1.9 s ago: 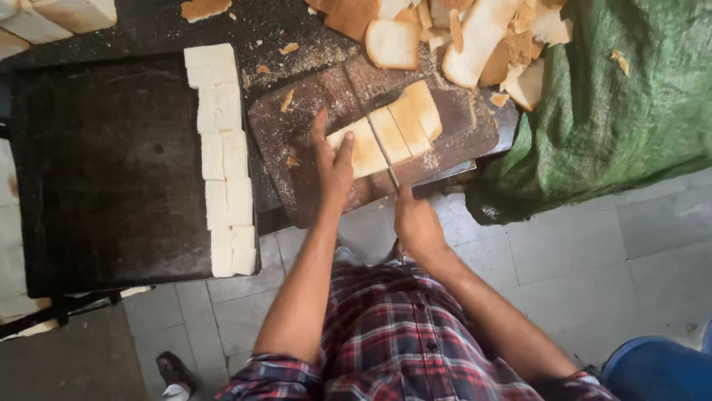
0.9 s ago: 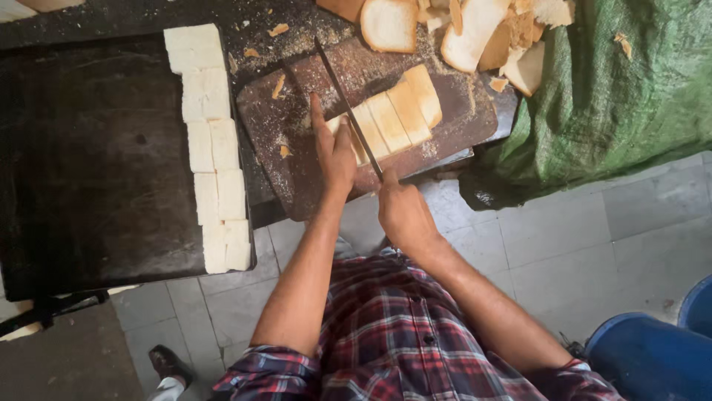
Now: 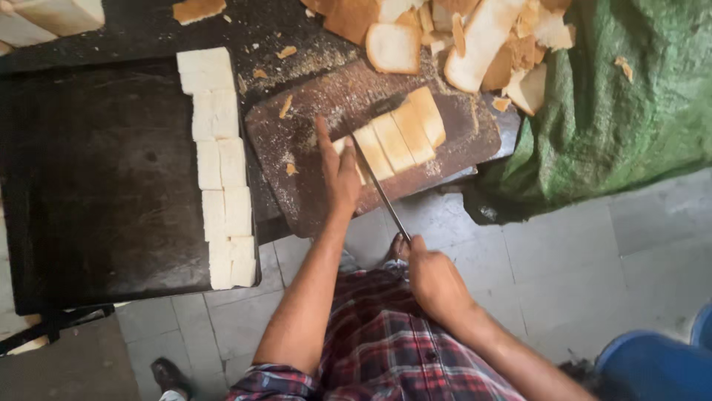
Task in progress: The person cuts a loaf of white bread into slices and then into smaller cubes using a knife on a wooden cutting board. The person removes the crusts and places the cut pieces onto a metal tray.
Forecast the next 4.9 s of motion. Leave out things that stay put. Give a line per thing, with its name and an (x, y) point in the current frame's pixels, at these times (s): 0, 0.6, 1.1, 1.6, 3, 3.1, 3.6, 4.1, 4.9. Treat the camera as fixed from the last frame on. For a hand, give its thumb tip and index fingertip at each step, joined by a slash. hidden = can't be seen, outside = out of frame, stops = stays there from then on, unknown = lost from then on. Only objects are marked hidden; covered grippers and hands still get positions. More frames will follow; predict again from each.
long bread knife: (378, 187) (351, 155) (354, 157) (339, 138) (388, 151) (384, 155) (363, 179) (358, 165) (363, 160)
left hand: (348, 144)/(317, 119) (352, 143)/(318, 119) (339, 149)/(322, 121) (325, 150)/(315, 126) (368, 171)/(349, 127) (346, 164)/(323, 132) (339, 171)/(321, 147) (340, 171)/(324, 148) (342, 166)/(322, 150)
right hand: (414, 261)/(416, 252) (386, 229)/(388, 210) (384, 225)/(388, 208) (370, 213)/(375, 209) (410, 228)/(416, 228) (409, 229)/(416, 229) (391, 238)/(394, 229) (397, 243)/(398, 231) (401, 237)/(399, 229)

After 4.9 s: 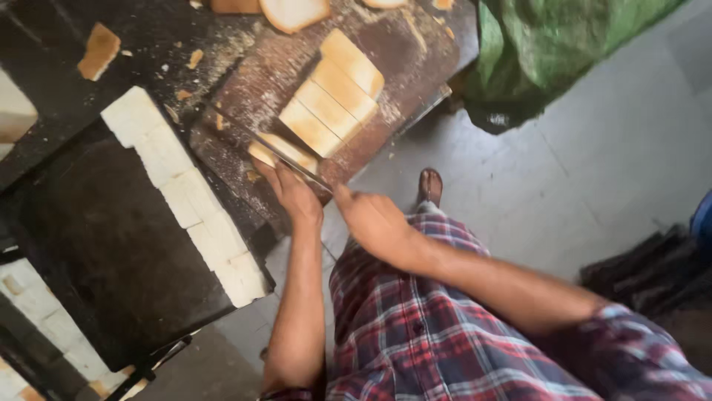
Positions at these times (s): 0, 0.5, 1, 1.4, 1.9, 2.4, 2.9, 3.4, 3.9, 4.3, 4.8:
long bread knife: (278, 154) (291, 172) (271, 156) (280, 160) (281, 156) (302, 169) (302, 164) (308, 166) (312, 170) (320, 132) (386, 123)
thick end slice of white bread: (283, 156) (294, 174) (293, 171) (293, 170) (290, 171) (291, 172) (288, 169) (293, 175) (287, 189) (288, 195) (292, 206)
thick slice of white bread: (308, 128) (308, 128) (308, 128) (308, 128) (308, 128) (308, 128) (308, 128) (308, 128) (308, 128) (308, 128) (319, 143)
left hand: (275, 163)/(258, 154) (280, 164)/(258, 150) (282, 167)/(261, 149) (281, 168)/(259, 152) (279, 164)/(256, 151) (277, 161)/(253, 149) (279, 161)/(256, 147) (280, 164)/(259, 148) (262, 190)/(255, 177) (287, 193)/(262, 183) (303, 155)/(280, 119)
right hand: (353, 211)/(348, 204) (367, 224)/(364, 215) (349, 209)/(346, 200) (357, 212)/(351, 202) (353, 204)/(350, 200) (355, 213)/(367, 207) (370, 211)/(370, 203) (372, 213)/(365, 202) (367, 208)/(366, 199) (381, 199)/(393, 198) (427, 204)/(436, 209)

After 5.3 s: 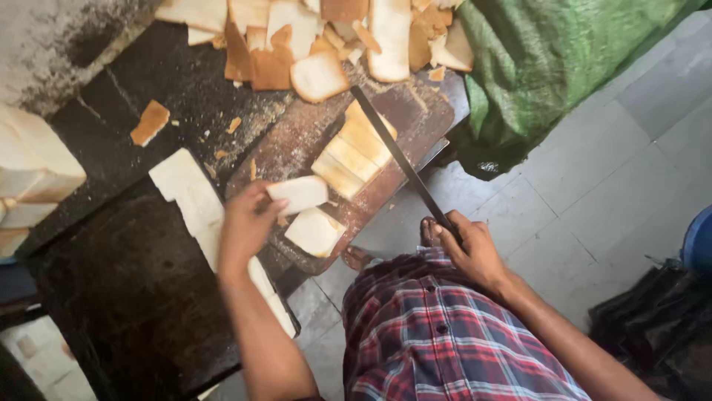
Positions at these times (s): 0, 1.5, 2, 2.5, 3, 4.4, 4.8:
long bread knife: (400, 158) (425, 118) (416, 116) (415, 118) (422, 115) (287, 199) (288, 201)
thick end slice of white bread: (315, 232) (315, 232) (284, 207) (298, 186) (302, 188) (277, 206) (275, 205)
thick slice of white bread: (297, 194) (299, 228) (287, 205) (303, 184) (316, 175) (278, 200) (276, 200)
left hand: (288, 203)/(284, 191) (326, 256)/(268, 215) (313, 219)/(260, 200) (340, 215)/(286, 177) (335, 194)/(292, 149) (301, 231)/(271, 210) (295, 233)/(288, 213)
right hand: (439, 229)/(447, 234) (437, 198)/(441, 208) (431, 195)/(439, 207) (430, 196)/(440, 208) (433, 195)/(439, 204) (334, 228)/(338, 218) (339, 224)/(340, 217)

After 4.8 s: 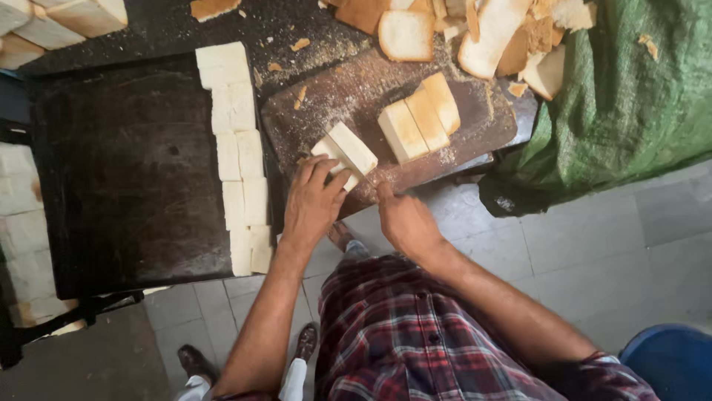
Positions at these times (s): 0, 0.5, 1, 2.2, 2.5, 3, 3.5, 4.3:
long bread knife: (347, 159) (350, 159) (356, 162) (479, 228) (466, 200) (365, 138) (358, 162) (364, 174)
thick end slice of white bread: (345, 158) (346, 159) (349, 158) (352, 174) (361, 162) (354, 155) (345, 148) (342, 154)
thick slice of white bread: (344, 154) (345, 154) (349, 153) (359, 171) (368, 158) (357, 151) (345, 144) (341, 150)
left hand: (343, 194)/(348, 171) (348, 192)/(351, 171) (376, 153)/(370, 148) (347, 178)/(389, 149) (379, 176)/(356, 137) (347, 151)/(322, 124) (336, 152)/(320, 140) (375, 133)/(348, 101)
right hand: (387, 203)/(389, 197) (397, 214)/(399, 208) (402, 218)/(398, 200) (503, 295)/(510, 295) (490, 275)/(490, 270) (403, 201)/(410, 197) (400, 217)/(400, 204) (395, 212)/(399, 208)

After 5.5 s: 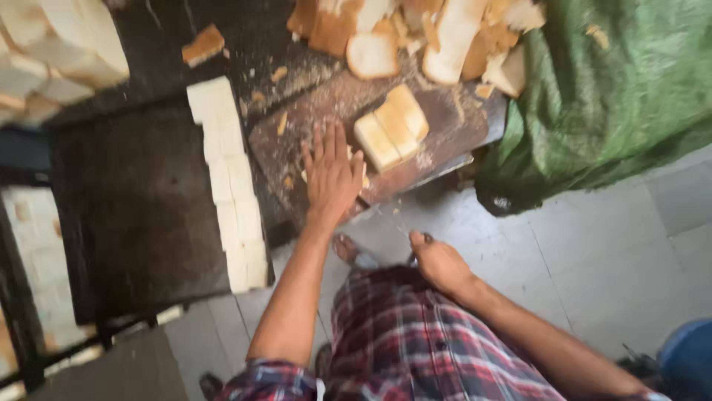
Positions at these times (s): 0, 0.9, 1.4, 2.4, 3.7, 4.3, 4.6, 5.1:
long bread knife: (384, 206) (461, 227) (477, 228) (432, 214) (439, 201) (434, 184) (416, 179) (413, 178)
thick end slice of white bread: (335, 173) (342, 171) (342, 171) (342, 171) (332, 175) (244, 187) (175, 214) (204, 234)
thick slice of white bread: (334, 168) (346, 161) (208, 203) (210, 273) (205, 284) stops
left hand: (358, 155)/(336, 125) (355, 169)/(345, 137) (220, 203)/(192, 185) (219, 256)/(214, 246) (354, 184)/(335, 154) (224, 177)/(211, 178) (187, 209)/(155, 199) (203, 222)/(196, 210)
right hand: (421, 249)/(419, 244) (492, 286)/(499, 286) (498, 290)/(498, 286) (456, 274)/(463, 279) (459, 263)/(463, 269) (447, 251)/(452, 261) (435, 247)/(441, 255) (433, 245)/(437, 253)

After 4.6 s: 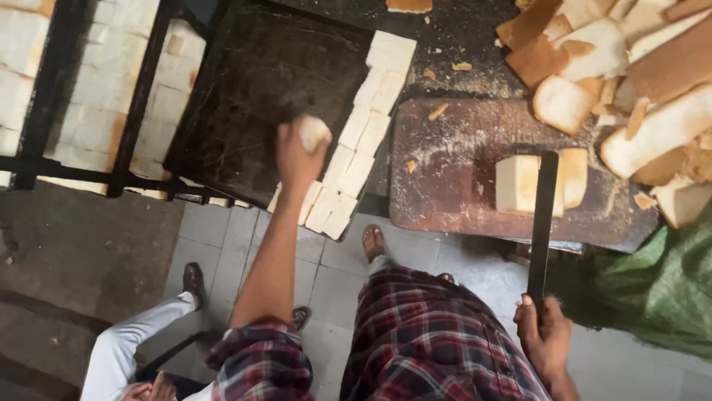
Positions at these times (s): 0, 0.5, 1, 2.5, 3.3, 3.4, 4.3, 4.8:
long bread knife: (542, 228) (539, 225) (532, 236) (491, 177) (486, 204) (480, 198) (473, 207) (562, 333)
thick end slice of white bread: (311, 134) (318, 164) (317, 167) (305, 169) stops
block of sliced white bread: (530, 184) (530, 184) (530, 184) (474, 191) (479, 189) (478, 190) (478, 193) (480, 207)
left hand: (327, 136)/(308, 112) (328, 154)/(325, 140) (346, 161)/(330, 141) (473, 229)/(472, 170) (475, 229)/(482, 211) (487, 227)/(486, 203) (529, 202)/(517, 198) (465, 236)/(533, 211)
right hand: (523, 299)/(522, 310) (523, 296)/(520, 306) (524, 308)/(523, 317) (497, 252)/(506, 254) (500, 274)/(502, 266) (497, 272)/(501, 256) (495, 284)/(494, 275) outside

